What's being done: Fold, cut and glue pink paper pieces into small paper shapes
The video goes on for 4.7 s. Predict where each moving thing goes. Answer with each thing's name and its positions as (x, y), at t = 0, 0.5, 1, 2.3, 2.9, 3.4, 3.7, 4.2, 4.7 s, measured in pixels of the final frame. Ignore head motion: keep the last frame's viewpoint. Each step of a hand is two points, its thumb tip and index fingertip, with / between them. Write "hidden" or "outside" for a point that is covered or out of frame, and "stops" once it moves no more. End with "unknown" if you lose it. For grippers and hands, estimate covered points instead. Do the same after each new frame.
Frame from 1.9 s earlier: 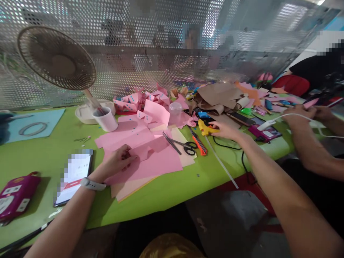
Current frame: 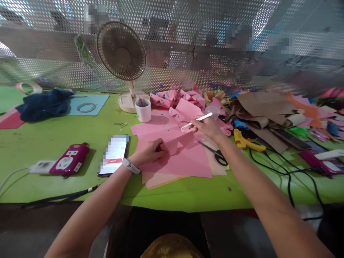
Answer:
metal tweezers: (198, 120) (187, 118) (179, 115) (178, 114) (196, 113) (198, 142) (196, 146) stops
left hand: (166, 153)/(162, 151) (166, 154)/(163, 152) (167, 154)/(163, 152) (167, 153)/(162, 152) (169, 153)/(163, 151) (173, 155)/(165, 152) stops
right hand: (190, 122)/(189, 127) (181, 118)/(181, 119) (172, 117)/(171, 118) (171, 116)/(170, 120) (186, 113)/(183, 115) (191, 142)/(188, 142) (187, 146)/(184, 145) stops

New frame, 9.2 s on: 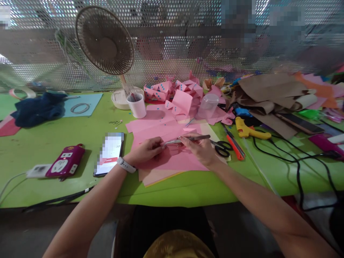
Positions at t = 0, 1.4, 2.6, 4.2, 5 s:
yellow hot glue gun: (247, 130) (247, 130) hidden (187, 145) (188, 144)
metal tweezers: (187, 140) (215, 120) (190, 123) stops
folded pink paper shape: (173, 147) (175, 145) (176, 144) (169, 141) (169, 141)
left hand: (166, 148)/(163, 150) (169, 157)/(163, 149) (166, 147)/(163, 138) (166, 151)/(159, 146) (167, 151)/(159, 146)
right hand: (181, 139)/(178, 140) (217, 116)/(213, 117) unknown

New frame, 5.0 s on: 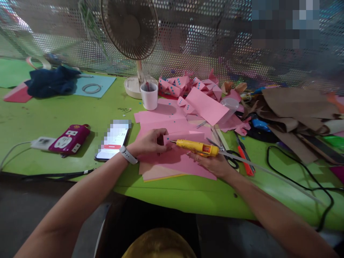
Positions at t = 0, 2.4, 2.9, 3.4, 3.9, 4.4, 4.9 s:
yellow hot glue gun: (198, 147) (195, 149) (195, 149) (220, 147) (279, 138) (265, 142) (266, 144)
folded pink paper shape: (177, 139) (178, 139) (178, 139) (178, 141) (182, 139) (181, 141) (183, 145)
right hand: (194, 157)/(190, 149) (190, 155)/(190, 154) (192, 157)/(192, 156) (205, 149)/(206, 147) (269, 144)/(275, 135) (265, 148)/(262, 139) (220, 148)/(228, 152)

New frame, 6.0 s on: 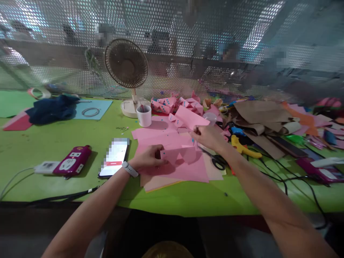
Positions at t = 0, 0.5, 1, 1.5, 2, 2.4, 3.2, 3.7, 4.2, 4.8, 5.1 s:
metal tweezers: (192, 131) (189, 121) (182, 120) (181, 128) (179, 129) stops
right hand: (191, 132)/(196, 137) (187, 112)/(186, 119) (178, 118)/(176, 120) (176, 125)/(176, 126) (174, 127)/(176, 128) (174, 128)/(175, 128) stops

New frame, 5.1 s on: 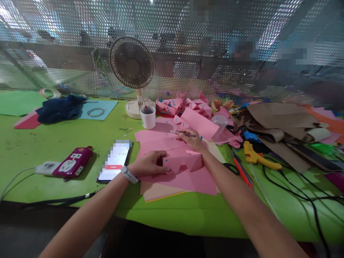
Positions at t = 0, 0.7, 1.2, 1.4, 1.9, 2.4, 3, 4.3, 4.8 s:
metal tweezers: (183, 133) (185, 133) (186, 133) (186, 133) (185, 134) (184, 133) (187, 131) (185, 132) (191, 127)
right hand: (179, 133)/(177, 131) (180, 132)/(178, 131) (180, 133)/(178, 132) (179, 134)/(178, 133) (180, 134)/(178, 132) (179, 134)/(177, 132) (181, 132)/(180, 130) (180, 132)/(179, 131) (187, 127)/(187, 125)

